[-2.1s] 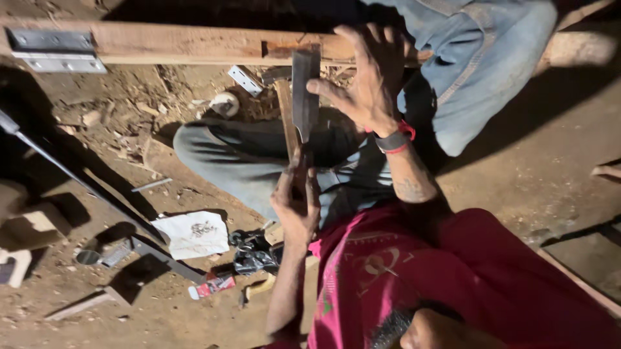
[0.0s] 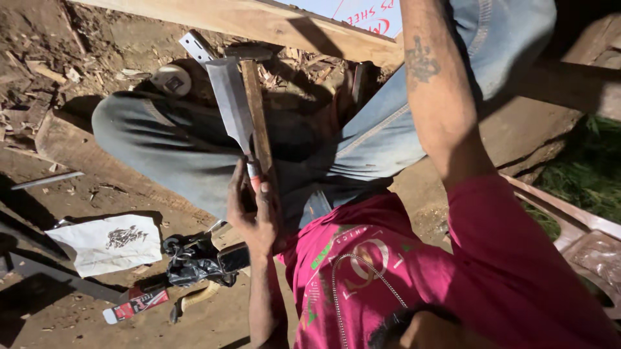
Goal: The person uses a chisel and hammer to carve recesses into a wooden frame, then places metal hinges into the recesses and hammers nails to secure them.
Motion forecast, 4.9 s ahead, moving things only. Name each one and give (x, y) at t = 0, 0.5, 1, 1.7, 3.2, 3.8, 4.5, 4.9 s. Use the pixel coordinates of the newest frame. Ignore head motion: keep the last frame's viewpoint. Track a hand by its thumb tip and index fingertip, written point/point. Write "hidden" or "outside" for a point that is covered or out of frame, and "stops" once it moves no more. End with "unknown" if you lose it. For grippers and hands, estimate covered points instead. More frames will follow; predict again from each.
wide chisel with red handle: (238, 121) (235, 120) (272, 119) (294, 97) (277, 91) (279, 101) (276, 93) (265, 80)
wooden frame with white panel: hidden hidden (247, 16) (226, 9) outside stops
left hand: (262, 183)/(239, 162) (260, 180)/(237, 158) (285, 183)/(270, 155) (306, 166)/(289, 138) (281, 161)/(267, 136) (284, 167)/(270, 141) (285, 161)/(268, 136) (265, 151)/(252, 124)

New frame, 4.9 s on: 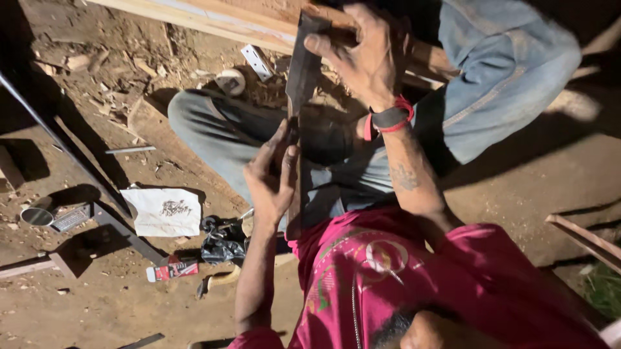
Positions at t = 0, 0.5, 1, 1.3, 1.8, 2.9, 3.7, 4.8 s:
wide chisel with red handle: (299, 87) (318, 118) (318, 115) (319, 112) (319, 110) (321, 98) (321, 108) (315, 110)
left hand: (290, 148)/(282, 123) (308, 175)/(301, 151) (309, 173)/(301, 148) (309, 172)/(303, 147) (306, 167)/(303, 146) (310, 154)/(302, 129) (313, 167)/(305, 142) (310, 167)/(302, 143)
right hand: (308, 48)/(333, 18) (325, 95)/(375, 14) (325, 88)/(370, 18) (323, 86)/(369, 19) (324, 74)/(368, 25) (326, 54)/(366, 17) (319, 78)/(358, 15) (308, 70)/(351, 17)

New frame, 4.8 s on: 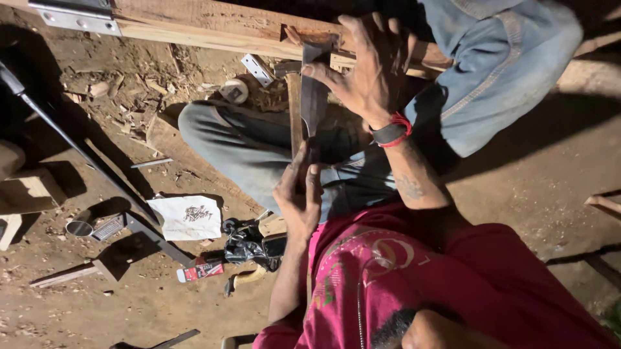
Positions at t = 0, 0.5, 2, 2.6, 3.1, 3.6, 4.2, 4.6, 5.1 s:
wide chisel with red handle: (312, 111) (313, 110) (190, 159) (202, 166) stops
metal butt hinge: (257, 70) (257, 70) (257, 70) (257, 70) (257, 70) (265, 81) (276, 96) (283, 107) (299, 106)
handful of small nails: hidden hidden hidden (195, 210) (249, 153) (337, 119) (334, 110) hidden hidden
left hand: (314, 167)/(304, 145) (312, 162)/(301, 140) (208, 164)/(183, 162) (189, 202)/(183, 202) (251, 177)/(239, 162) (257, 47)/(250, 40) (269, 55)/(253, 44) (279, 92)/(275, 82) (296, 97)/(292, 82)
right hand: (305, 73)/(343, 16) (312, 66)/(343, 19) (324, 9)/outside outside (274, 115)/(253, 131) (330, 85)/(331, 101) (326, 82)/(326, 96) (302, 84)/(302, 87) (301, 98)/(299, 91)

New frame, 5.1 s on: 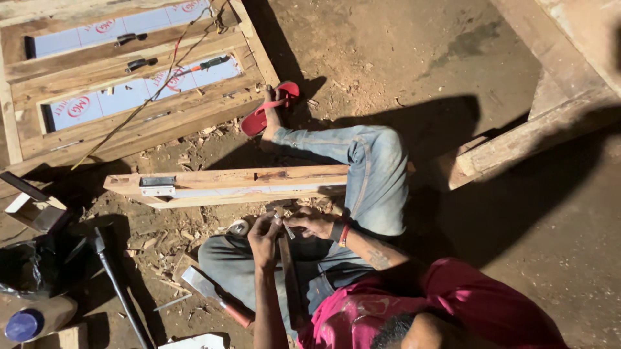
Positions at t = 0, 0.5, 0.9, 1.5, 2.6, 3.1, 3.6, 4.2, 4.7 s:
metal butt hinge: (284, 226) (288, 224) (291, 222) (296, 218) (278, 192) (285, 201) (277, 186) stops
handful of small nails: hidden hidden hidden hidden (331, 243) (335, 212) (334, 221) stops
left hand: (279, 217)/(277, 210) (277, 217)/(274, 208) (277, 227)/(268, 210) (295, 218)/(289, 212) (272, 194)/(268, 187) (276, 203)/(274, 193) (273, 189)/(269, 189) (272, 191)/(268, 192) (271, 185)/(266, 186)
right hand: (285, 221)/(285, 219) (283, 223)/(292, 222) (292, 215)/(298, 220) (295, 206)/(301, 206) (330, 231)/(321, 229) (335, 202)/(327, 200) (332, 208)/(322, 205) stops

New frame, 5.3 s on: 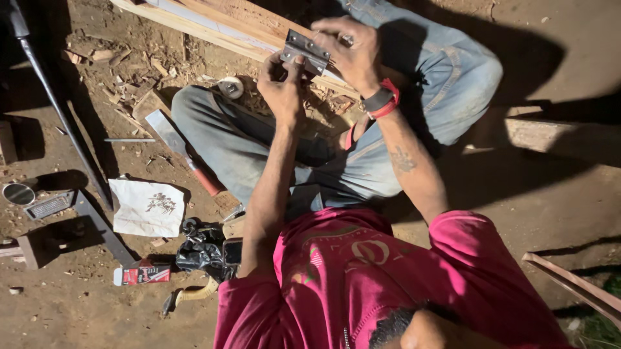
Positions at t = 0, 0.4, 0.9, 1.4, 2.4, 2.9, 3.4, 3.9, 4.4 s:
hammer with wooden handle: hidden hidden hidden (281, 136) (286, 91) (296, 85) (288, 94) (297, 88) (276, 118)
left hand: (299, 53)/(291, 50) (301, 53)/(295, 51) (301, 54)/(295, 50) (300, 117)/(286, 91) (287, 135)/(284, 94) (297, 134)/(287, 94) (289, 141)/(287, 101) (285, 141)/(286, 99) (271, 153)/(265, 121)
right hand: (315, 32)/(314, 19) (315, 38)/(313, 30) (318, 41)/(315, 35) (311, 45)/(313, 12) (313, 35)/(324, 18) (315, 28)/(319, 11) (329, 23)/(330, 20) (313, 39)/(325, 16) (309, 42)/outside

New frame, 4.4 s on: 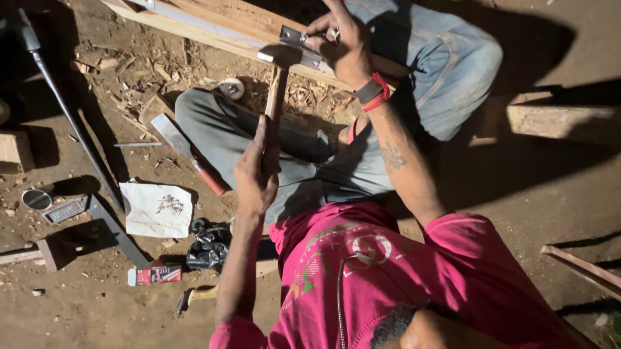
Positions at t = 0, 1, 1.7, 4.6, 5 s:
hammer with wooden handle: (273, 114) (257, 103) (288, 99) (283, 110) (297, 159)
handful of small nails: (333, 36) hidden hidden hidden (367, 55)
left hand: (270, 151)/(262, 118) (278, 150)/(254, 118) (262, 125)/(251, 111) (279, 154)/(269, 152) (302, 157)/(304, 166)
right hand: (303, 39)/outside (299, 34)/(315, 30) (297, 31)/(313, 24) unknown

